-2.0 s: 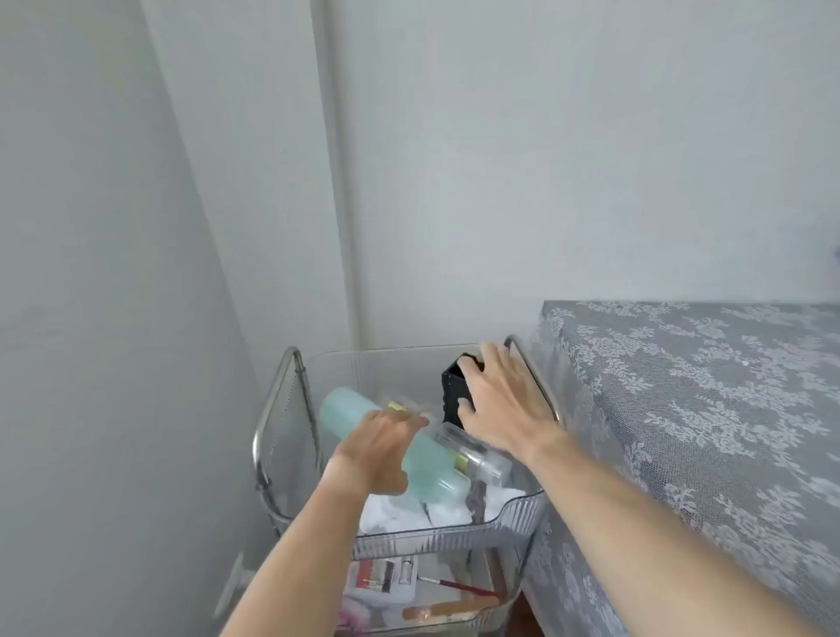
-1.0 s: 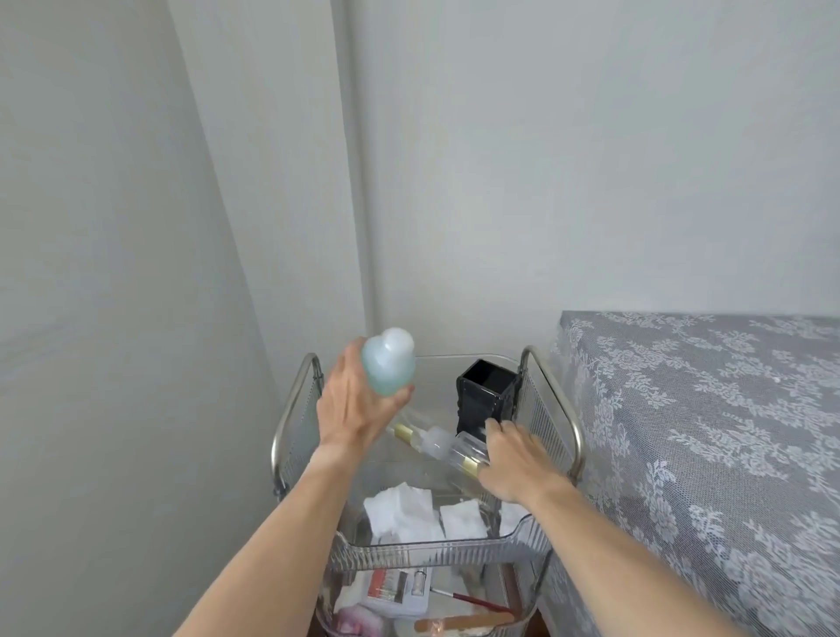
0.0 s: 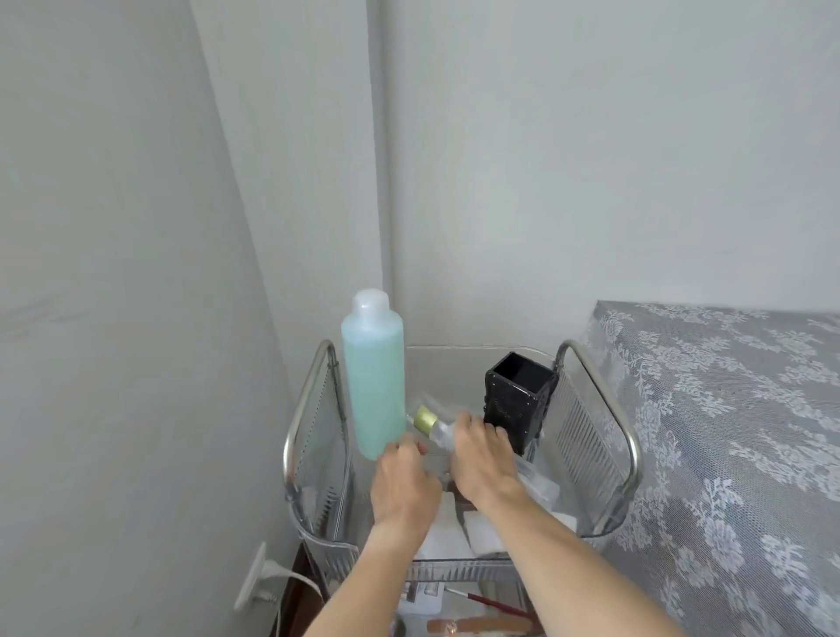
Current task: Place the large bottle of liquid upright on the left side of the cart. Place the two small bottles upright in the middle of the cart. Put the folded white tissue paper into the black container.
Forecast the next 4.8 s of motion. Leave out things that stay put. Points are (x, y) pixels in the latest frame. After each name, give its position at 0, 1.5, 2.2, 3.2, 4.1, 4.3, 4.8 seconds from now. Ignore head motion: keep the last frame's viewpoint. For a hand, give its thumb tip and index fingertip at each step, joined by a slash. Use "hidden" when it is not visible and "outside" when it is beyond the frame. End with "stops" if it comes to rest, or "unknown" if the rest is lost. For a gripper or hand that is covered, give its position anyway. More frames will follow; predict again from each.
small clear bottle with gold band: (432, 424) (421, 411) (425, 409) (427, 435) stops
small clear bottle with gold band: (532, 483) (451, 446) (449, 412) (465, 413) stops
black square container: (517, 401) (517, 401) (517, 401) (493, 446) (484, 460) stops
folded white tissue: (436, 511) (436, 511) (436, 511) (426, 512) (429, 477) (431, 485) (469, 458)
left hand: (417, 473)/(419, 446) (395, 430)/(418, 380) (396, 419)/(420, 377) (403, 496)/(416, 484) (404, 445)/(416, 450) (412, 451)/(424, 452) (417, 444)/(440, 443)
right hand: (460, 458)/(460, 425) (475, 421)/(465, 411) (469, 392)/(451, 368) (537, 428)/(510, 431) (464, 484)/(446, 486) (448, 471)/(445, 481) (482, 439)/(463, 432)

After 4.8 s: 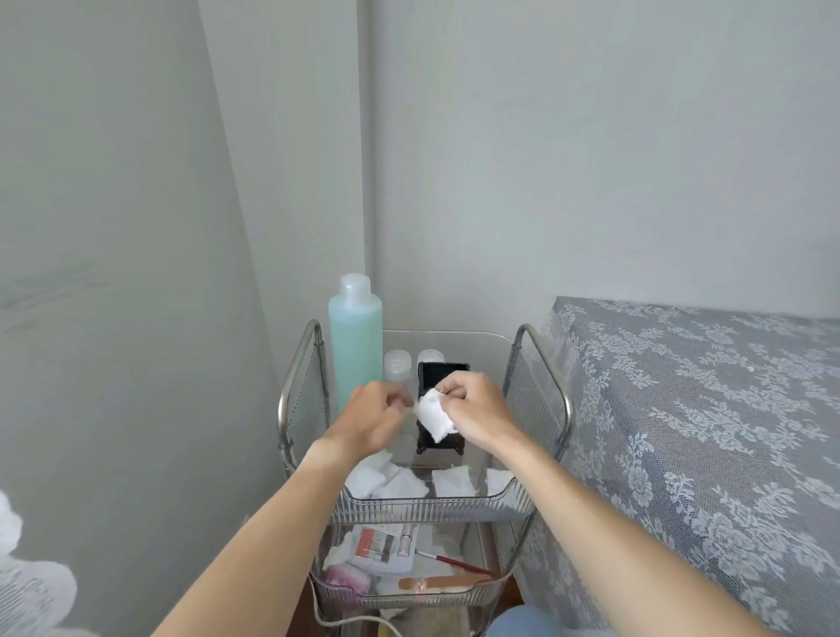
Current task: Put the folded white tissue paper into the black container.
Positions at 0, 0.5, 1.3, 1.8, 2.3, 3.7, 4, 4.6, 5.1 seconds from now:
black square container: (444, 407) (444, 407) (444, 407) (420, 413) (420, 415) (423, 420) (424, 418) (432, 420) (439, 424)
folded white tissue: (436, 414) (451, 371) (444, 388) (420, 395) (420, 395) hidden hidden hidden hidden
folded white tissue: (453, 483) (453, 483) (453, 483) (453, 483) (463, 474) (424, 394) (430, 395) (430, 395) hidden
folded white tissue: (500, 483) (500, 483) (500, 483) (500, 483) (500, 483) (500, 483) (500, 483) (482, 461) (448, 373)
left hand: (393, 406)/(413, 407) (437, 356)/(438, 359) (422, 384)/(424, 363) (403, 381)/(400, 376) (401, 371)/(407, 367) (419, 390)/(407, 368) (415, 387)/(410, 368) (436, 402)/(419, 369) (436, 340)/(429, 373)
right hand: (447, 401)/(432, 395) (473, 372)/(482, 375) (456, 388)/(463, 369) (460, 420)/(451, 428) (471, 466)/(467, 454) (440, 387)/(432, 382) (501, 435)/(497, 429) (495, 456)/(492, 449) (461, 372)/(465, 373)

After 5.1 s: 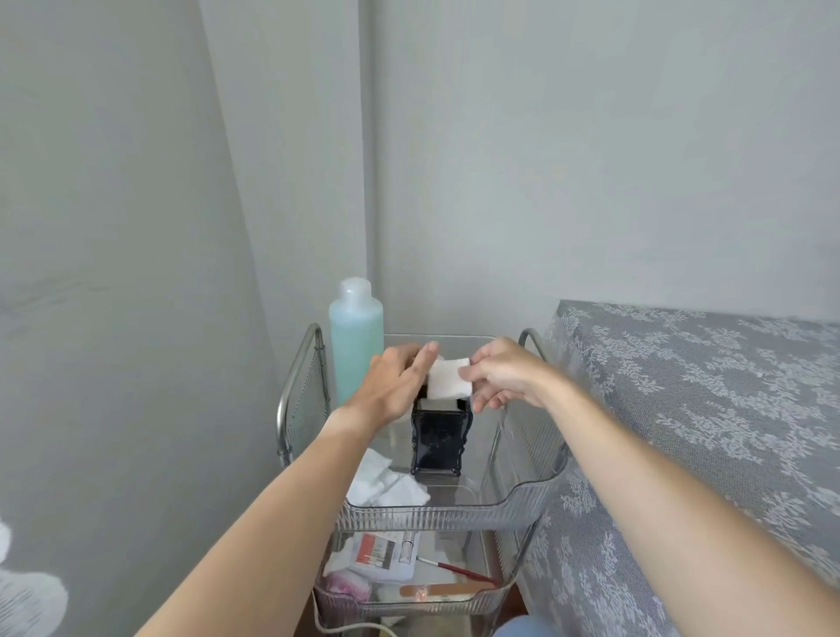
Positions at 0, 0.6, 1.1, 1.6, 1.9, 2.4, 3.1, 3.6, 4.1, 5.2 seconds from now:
folded white tissue: (449, 378) (442, 400) (435, 401) (439, 403) (439, 403) hidden hidden hidden hidden hidden
folded white tissue: (403, 493) (403, 493) (403, 493) (419, 493) (405, 476) (434, 377) (439, 398) (428, 395) (429, 400) hidden
folded white tissue: (367, 475) (367, 475) (367, 475) (367, 475) (367, 475) (367, 475) (367, 475) (367, 475) (379, 461) (439, 393)
left hand: (437, 345)/(429, 378) (429, 389)/(431, 386) (395, 379)/(398, 407) (408, 508)/(393, 478) (403, 479)/(396, 455) (429, 377)/(433, 353) (434, 388)/(423, 369) (375, 414)/(373, 420) (356, 459)/(363, 440) (432, 384)/(429, 374)
right hand: (463, 377)/(466, 378) (469, 401)/(460, 398) (455, 403)/(460, 389) (452, 398)/(471, 383) (454, 390)/(456, 374) (441, 373)/(458, 380) (460, 397)/(467, 400) (424, 389)/(436, 370) (427, 371)/(438, 364) (447, 392)/(455, 402)

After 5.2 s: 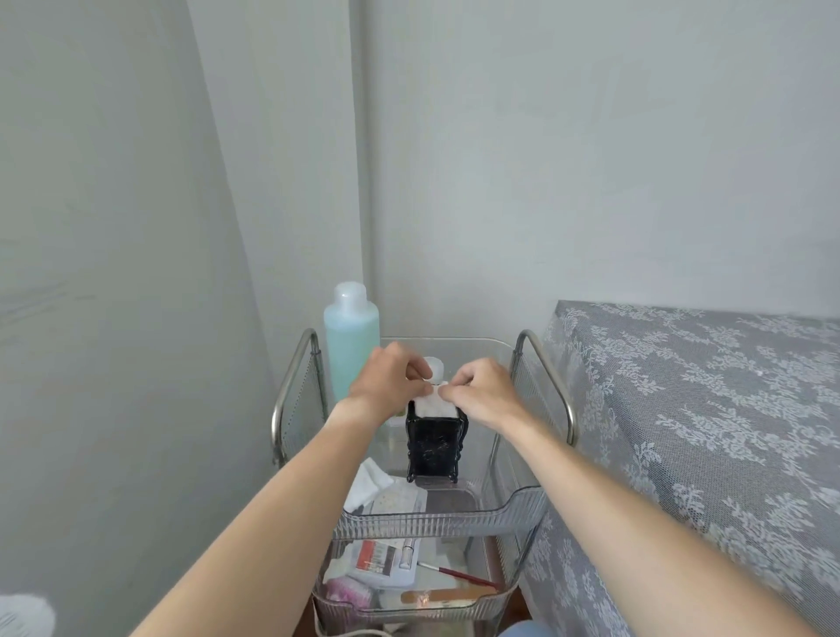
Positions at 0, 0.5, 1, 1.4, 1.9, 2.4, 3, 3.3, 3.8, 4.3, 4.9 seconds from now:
folded white tissue: (364, 486) (364, 486) (368, 491) (368, 471) (431, 387) (435, 407) (424, 405) (430, 404) (430, 404) hidden hidden
folded white tissue: (379, 477) (379, 477) (379, 477) (379, 477) (379, 477) (379, 477) (381, 479) (369, 480) (414, 351) (441, 394) (437, 402)
left hand: (429, 389)/(426, 378) (424, 385)/(418, 379) (358, 493)/(351, 464) (371, 431)/(365, 430) (413, 372)/(410, 370) (419, 392)/(409, 369) (358, 469)/(359, 451) (362, 467)/(361, 455) (397, 351)/(404, 363) (427, 378)/(425, 374) (426, 392)/(420, 371)
right hand: (445, 396)/(453, 406) (425, 397)/(444, 375) (427, 390)/(440, 386) (438, 385)/(447, 384) (448, 353)/(462, 391) (441, 391)/(452, 393) (430, 389)/(444, 369) (431, 380)/(443, 371) (462, 365)/(460, 374) (462, 390)/(470, 403) (442, 391)/(448, 367)

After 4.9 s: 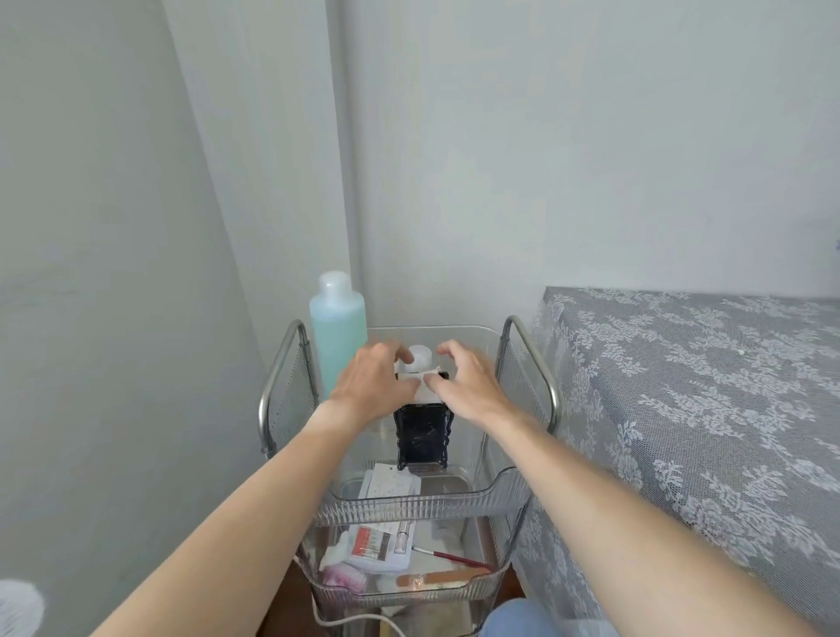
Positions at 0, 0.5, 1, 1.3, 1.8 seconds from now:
black square container: (423, 422) (428, 421) (460, 389) (465, 377) (469, 371)
folded white tissue: (421, 387) (471, 341) stops
left hand: (413, 378)/(406, 358) (423, 420)/(410, 365) (457, 382)/(442, 340) (462, 366)/(448, 326) (464, 373)/(451, 323)
right hand: (429, 377)/(434, 354) (446, 377)/(453, 362) (479, 387)/(483, 351) (487, 384)/(491, 331) (474, 386)/(496, 330)

